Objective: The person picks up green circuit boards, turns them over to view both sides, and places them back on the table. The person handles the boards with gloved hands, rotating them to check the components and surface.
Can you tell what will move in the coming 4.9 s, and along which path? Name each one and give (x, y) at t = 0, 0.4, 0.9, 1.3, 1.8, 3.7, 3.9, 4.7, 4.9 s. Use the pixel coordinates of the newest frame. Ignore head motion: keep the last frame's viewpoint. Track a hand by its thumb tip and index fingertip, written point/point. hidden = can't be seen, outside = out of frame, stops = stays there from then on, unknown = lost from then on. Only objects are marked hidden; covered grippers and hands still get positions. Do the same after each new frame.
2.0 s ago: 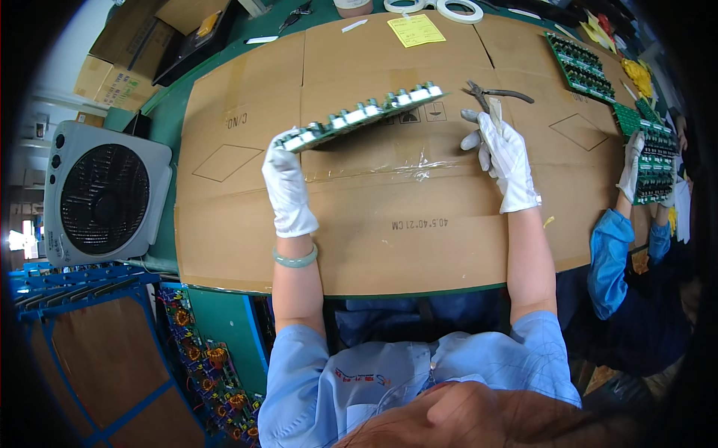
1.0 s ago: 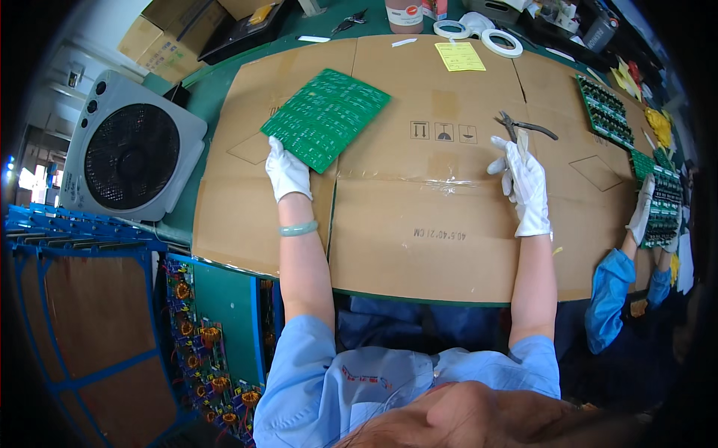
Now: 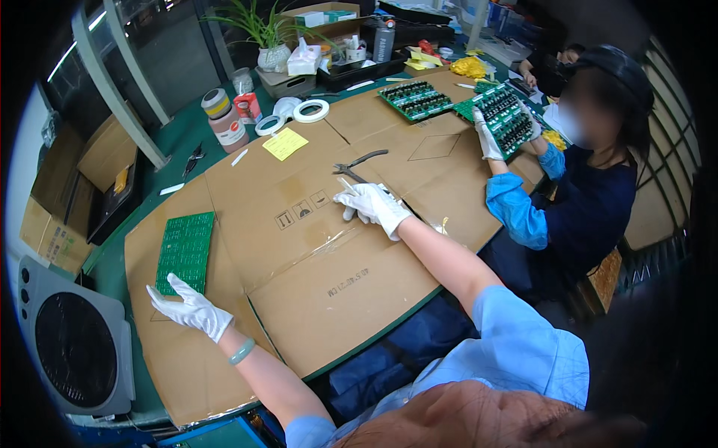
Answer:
green circuit board panel: (416, 100) (416, 100) (413, 99) (412, 97) (417, 96) (292, 244) stops
small flat whitish strip: (347, 186) hidden hidden hidden hidden (356, 179) (362, 179) stops
left hand: (171, 274)/(151, 286) (214, 254)/(208, 246) (229, 253)/(224, 247) (233, 254)/(228, 249) (232, 258)/(227, 251) (239, 262)/(251, 245) stops
right hand: (343, 196)/(345, 202) (415, 126)/(409, 129) (411, 115)/(415, 118) (413, 109)/(417, 113) (425, 98)/(424, 103) (347, 200)/(339, 195) (352, 192)/(343, 195) (354, 200)/(345, 199) (354, 205)/(347, 199)

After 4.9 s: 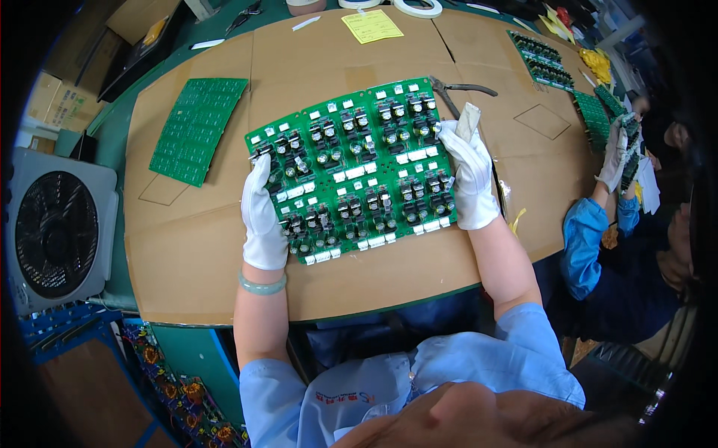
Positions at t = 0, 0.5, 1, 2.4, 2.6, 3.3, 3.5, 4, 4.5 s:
green circuit board panel: (351, 169) (354, 169) (353, 172) (364, 176) (367, 175) (369, 176) (366, 177) stops
left hand: (262, 163)/(283, 144) (263, 165)/(285, 146) (265, 170)/(290, 148) (291, 181)/(302, 161) (287, 177)/(301, 160) (248, 169)/(307, 141) (246, 163)/(306, 139) (244, 161)/(304, 139) (243, 158)/(302, 137)
right hand: (444, 143)/(436, 130) (452, 136)/(437, 131) (454, 136)/(438, 131) (455, 138)/(447, 131) (453, 135)/(446, 129) (452, 134)/(445, 130) stops

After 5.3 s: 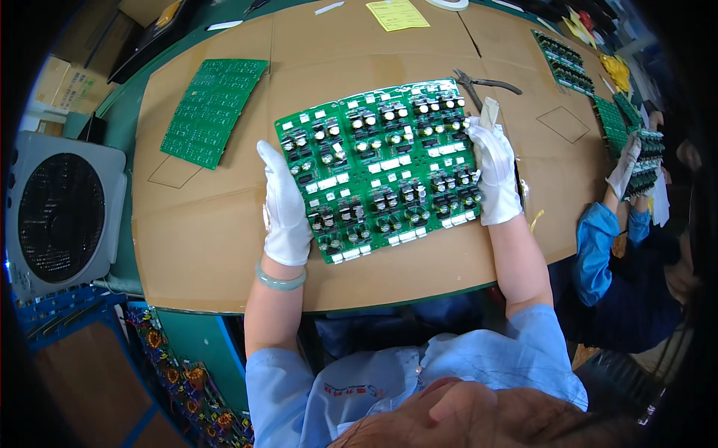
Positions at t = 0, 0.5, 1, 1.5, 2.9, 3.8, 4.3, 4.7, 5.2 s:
left hand: (260, 144)/(316, 127) (253, 144)/(302, 126) (249, 143)/(296, 124) (253, 144)/(304, 122) (249, 143)/(296, 122) (252, 141)/(300, 120) (250, 142)/(294, 122) (253, 140)/(302, 124) (259, 131)/(307, 121)
right hand: (474, 134)/(464, 127) (470, 142)/(464, 134) (464, 130)/(450, 133) (462, 129)/(449, 131) (461, 128)/(446, 130) (461, 127)/(447, 129) (461, 128)/(447, 128) (463, 145)/(462, 132) (464, 148)/(465, 131)

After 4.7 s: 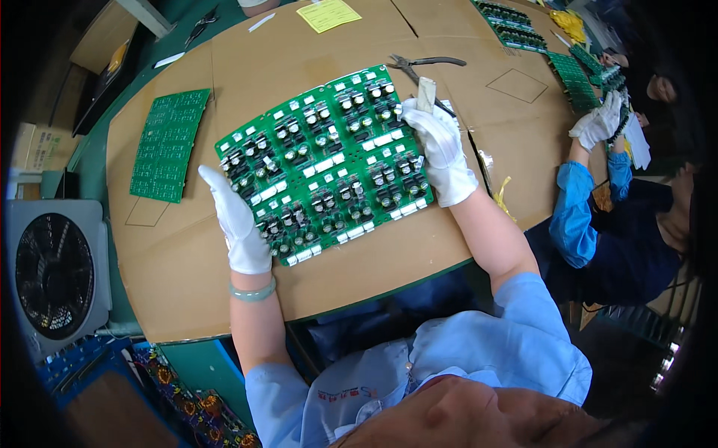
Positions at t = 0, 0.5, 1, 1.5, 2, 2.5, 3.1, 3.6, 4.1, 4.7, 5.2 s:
green circuit board panel: (321, 165) (324, 161) (326, 161) (323, 164) (322, 162) (322, 162) (325, 165) (336, 161) (339, 157) (347, 153) (341, 156)
small flat whitish strip: (426, 95) (429, 93) (427, 92) (419, 92) (422, 92) (426, 91) (436, 91) (444, 88) (446, 86) (454, 84) (458, 97)
left hand: (205, 167)/(248, 142) (208, 158)/(252, 138) (215, 156)/(252, 137) (213, 158)/(255, 140) (208, 162)/(251, 140) (203, 166)/(248, 138) (202, 170)/(254, 137) (212, 165)/(264, 133) (215, 162)/(269, 130) stops
right hand: (407, 128)/(403, 116) (410, 131)/(405, 114) (411, 128)/(401, 113) (406, 130)/(396, 113) (407, 123)/(397, 112) (409, 126)/(401, 111) (420, 112)/(407, 108) (429, 111)/(419, 98) (431, 108)/(419, 101) (438, 107)/(431, 94) (440, 107)/(424, 93)

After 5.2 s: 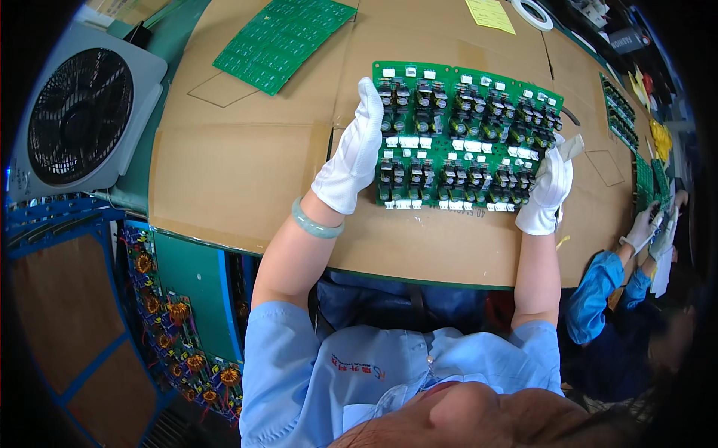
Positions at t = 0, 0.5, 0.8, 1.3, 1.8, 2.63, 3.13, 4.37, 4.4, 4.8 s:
green circuit board panel: (466, 140) (462, 135) (459, 136) (461, 127) stops
small flat whitish strip: (570, 149) (565, 151) (562, 150) (545, 136) (541, 138) (542, 138) (541, 138) (545, 140) stops
left hand: (363, 75)/(422, 79) (387, 117)/(388, 108) (392, 143)/(391, 127) (385, 144)/(382, 124) (359, 131)/(357, 99) (353, 96)/(345, 54) (332, 93)/(318, 56) (347, 103)/(360, 65) (344, 103)/(360, 70) (338, 103)/(356, 81)
right hand: (553, 148)/(544, 129) (545, 147)/(544, 135) (544, 143)/(542, 134) (530, 139)/(524, 138) stops

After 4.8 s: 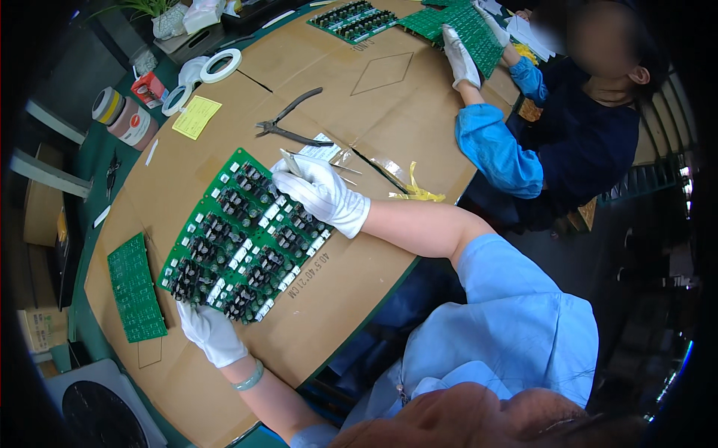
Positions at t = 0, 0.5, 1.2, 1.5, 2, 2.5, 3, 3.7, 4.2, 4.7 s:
small flat whitish strip: (291, 162) (292, 163) (307, 147) (305, 143) (294, 145) (290, 145) (288, 146) (298, 137) (297, 137) (314, 143)
left hand: (192, 305)/(183, 283) (193, 300)/(187, 280) (194, 285)/(196, 267) (184, 283)/(195, 261) (202, 275)/(196, 261) (213, 272)/(198, 260) (191, 277)/(201, 260) (203, 279)/(194, 261) (199, 286)/(188, 268) (190, 288)/(195, 269)
right hand: (278, 180)/(278, 186) (278, 179)/(280, 184) (291, 164)/(286, 165) (292, 160)/(287, 161) (288, 164)/(284, 162) (284, 166)/(282, 163) (284, 164)/(280, 160) (293, 157)/(289, 148) (291, 160)/(287, 151) (296, 163)/(289, 162)

